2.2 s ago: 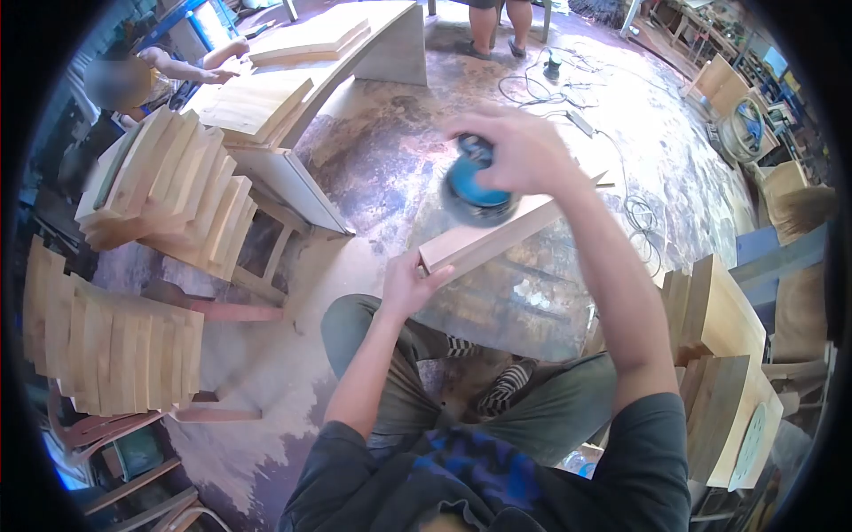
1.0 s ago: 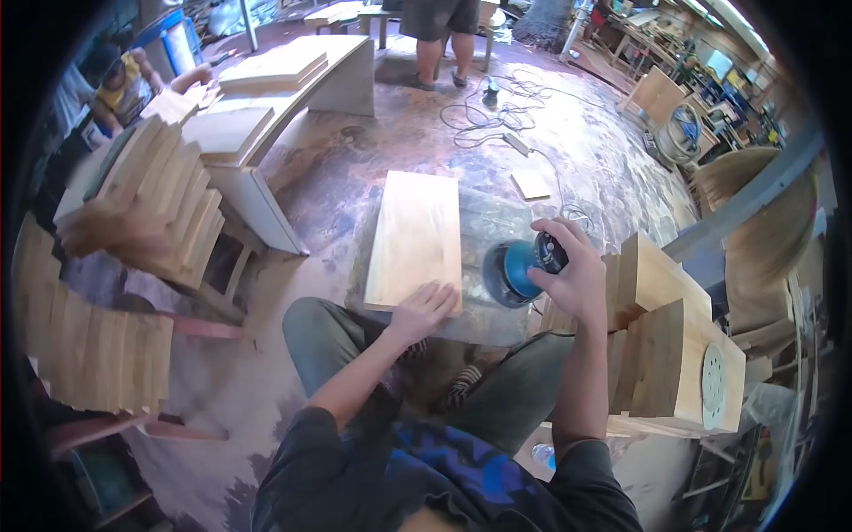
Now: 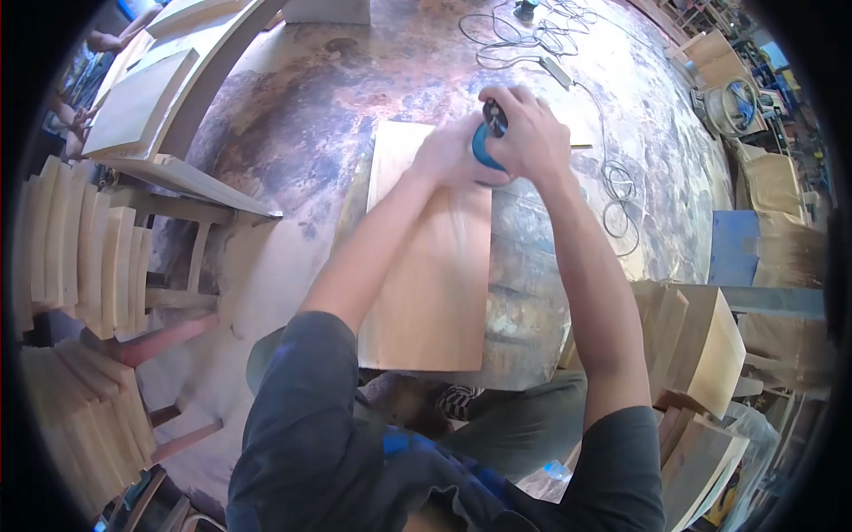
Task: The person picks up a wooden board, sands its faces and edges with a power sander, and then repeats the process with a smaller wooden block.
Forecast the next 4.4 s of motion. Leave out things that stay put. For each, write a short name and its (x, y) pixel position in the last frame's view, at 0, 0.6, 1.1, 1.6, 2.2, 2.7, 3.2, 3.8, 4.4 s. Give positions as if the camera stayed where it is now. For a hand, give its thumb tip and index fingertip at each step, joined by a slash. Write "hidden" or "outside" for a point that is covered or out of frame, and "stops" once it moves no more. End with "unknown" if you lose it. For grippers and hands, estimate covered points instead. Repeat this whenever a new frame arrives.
teal and black orbital sander: (491, 140) (481, 289) (479, 390) (491, 215) (483, 128) (483, 121) (461, 222) (451, 341) (451, 126)
left hand: (503, 176)/(488, 120) (491, 313)/(480, 251) (481, 386)/(483, 336) (498, 241)/(488, 182) (499, 163)/(478, 111) (500, 156)/(475, 102) (479, 255)/(461, 191) (460, 350)/(454, 286) (468, 160)/(448, 109)
right hand: (494, 126)/(486, 98) (484, 288)/(479, 251) (488, 406)/(481, 369) (497, 208)/(490, 170) (491, 112)/(473, 80) (489, 106)/(478, 72) (464, 212)/(454, 174) (455, 350)/(446, 310) (452, 105)/(438, 77)

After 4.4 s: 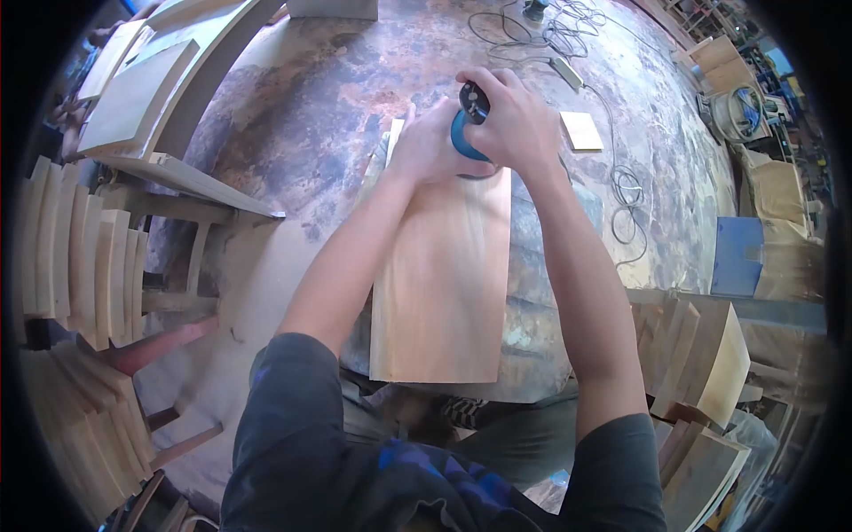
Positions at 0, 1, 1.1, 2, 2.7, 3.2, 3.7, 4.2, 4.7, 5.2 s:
teal and black orbital sander: (473, 129) (468, 210) (470, 256) (484, 355) (483, 296) (483, 251) (479, 179) (496, 245) (491, 135) (456, 191)
left hand: (489, 166)/(468, 111) (487, 250)/(466, 188) (488, 294)/(467, 225) (493, 372)/(484, 301) (497, 326)/(479, 255) (494, 281)/(473, 210) (498, 221)/(466, 156) (510, 283)/(491, 214) (501, 176)/(484, 116) (470, 225)/(422, 145)
right hand: (475, 107)/(462, 76) (471, 200)/(461, 155) (474, 249)/(469, 205) (489, 364)/(486, 326) (490, 299)/(487, 255) (490, 249)/(481, 201) (487, 159)/(473, 118) (503, 237)/(497, 191) (493, 109)/(486, 78) (465, 181)/(452, 130)

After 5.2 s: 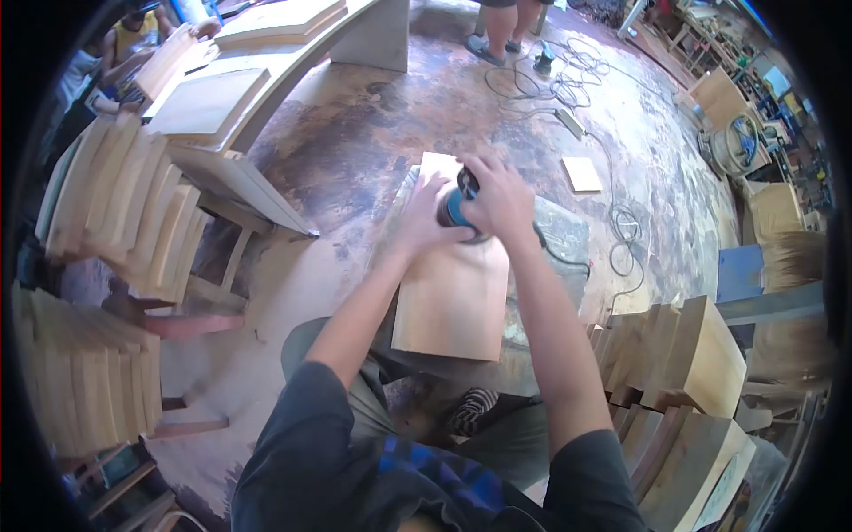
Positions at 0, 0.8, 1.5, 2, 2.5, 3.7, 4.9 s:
teal and black orbital sander: (463, 202) (470, 245) (424, 187) (420, 196) (465, 164) (433, 303) (467, 302)
left hand: (472, 228)/(441, 172) (481, 272)/(470, 211) (450, 212)/(426, 173) (448, 220)/(423, 185) (481, 192)/(456, 154) (455, 316)/(428, 268) (479, 327)/(460, 270)
right hand: (469, 193)/(461, 158) (473, 246)/(460, 204) (427, 180)/(414, 154) (421, 185)/(409, 160) (466, 152)/(456, 128) (434, 302)/(425, 269) (472, 307)/(461, 265)

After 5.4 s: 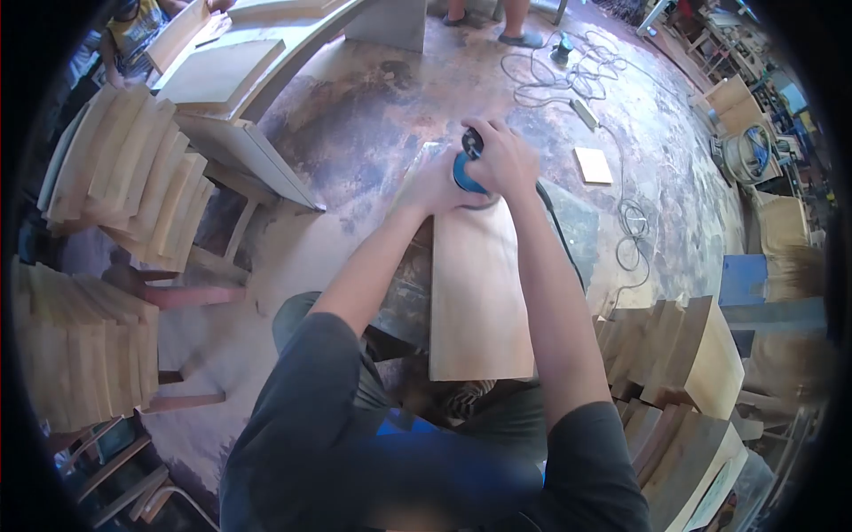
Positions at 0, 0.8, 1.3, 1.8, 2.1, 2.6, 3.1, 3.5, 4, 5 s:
teal and black orbital sander: (471, 165) (495, 332) (497, 286) (506, 269) (485, 308) (474, 213) (423, 311) (428, 326) (447, 280) (446, 230)
light rectangular wooden board: (482, 262) (497, 254) stops
left hand: (489, 198)/(465, 153) (451, 348)/(430, 291) (499, 303)/(506, 251) (518, 297)/(516, 250) (501, 327)/(492, 277) (499, 244)/(483, 196) (443, 318)/(430, 271) (453, 326)/(438, 284) (463, 293)/(447, 243) (471, 252)/(451, 212)
right hand: (472, 148)/(467, 120) (511, 329)/(505, 287) (493, 292)/(492, 255) (510, 273)/(510, 236) (486, 311)/(483, 274) (475, 211)/(471, 176) (427, 320)/(414, 286) (430, 320)/(423, 293) (449, 287)/(440, 250) (446, 232)/(440, 201)

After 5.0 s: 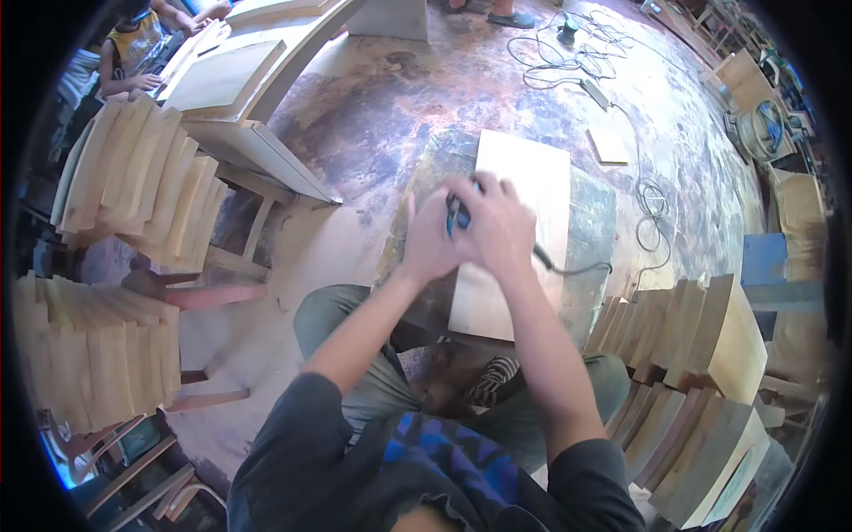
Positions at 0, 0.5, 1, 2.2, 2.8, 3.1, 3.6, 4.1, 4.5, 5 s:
teal and black orbital sander: (458, 213) (480, 196) (519, 115) (549, 124) (599, 296) (637, 295) (635, 177) (541, 179) (445, 199) (356, 266)
light rectangular wooden board: (515, 233) (515, 233) (515, 233) (515, 233) (501, 304) (505, 282) (506, 232) (497, 239) (494, 231) (501, 212)
left hand: (485, 234)/(463, 195) (500, 223)/(485, 179) (537, 139)/(514, 106) (559, 149)/(540, 109) (454, 299)/(425, 274) (484, 366)/(481, 340) (446, 253)/(441, 215) (441, 282)/(427, 250) (437, 280)/(410, 274) (440, 280)/(427, 248)
right hand: (457, 214)/(449, 183) (482, 194)/(480, 168) (519, 97)/(511, 76) (554, 107)/(547, 82) (615, 291)/(629, 244) (660, 290)/(684, 236) (656, 155)/(656, 89) (556, 165)/(534, 94) (466, 182)/(420, 126) (361, 229)/(305, 202)

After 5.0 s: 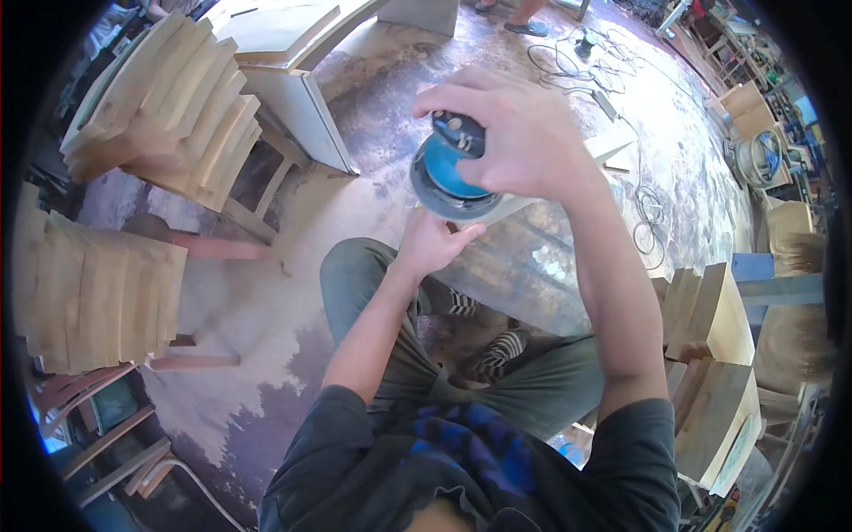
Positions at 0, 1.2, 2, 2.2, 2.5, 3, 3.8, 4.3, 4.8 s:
teal and black orbital sander: (455, 169) (576, 150) (596, 96) (577, 100) (532, 131) (567, 134) (648, 123) (622, 96) (555, 122)
light rectangular wooden board: (535, 180) (532, 177) (526, 185) (524, 184) (519, 187) (509, 190) (533, 179) (525, 180) (514, 188)
right hand: (465, 139)/(425, 105) (595, 127)/(581, 90) (611, 86)/(595, 48) (590, 91)/(571, 50) (544, 118)/(517, 72) (575, 108)/(552, 63) (655, 106)/(657, 76) (635, 89)/(621, 52) (565, 109)/(538, 65)

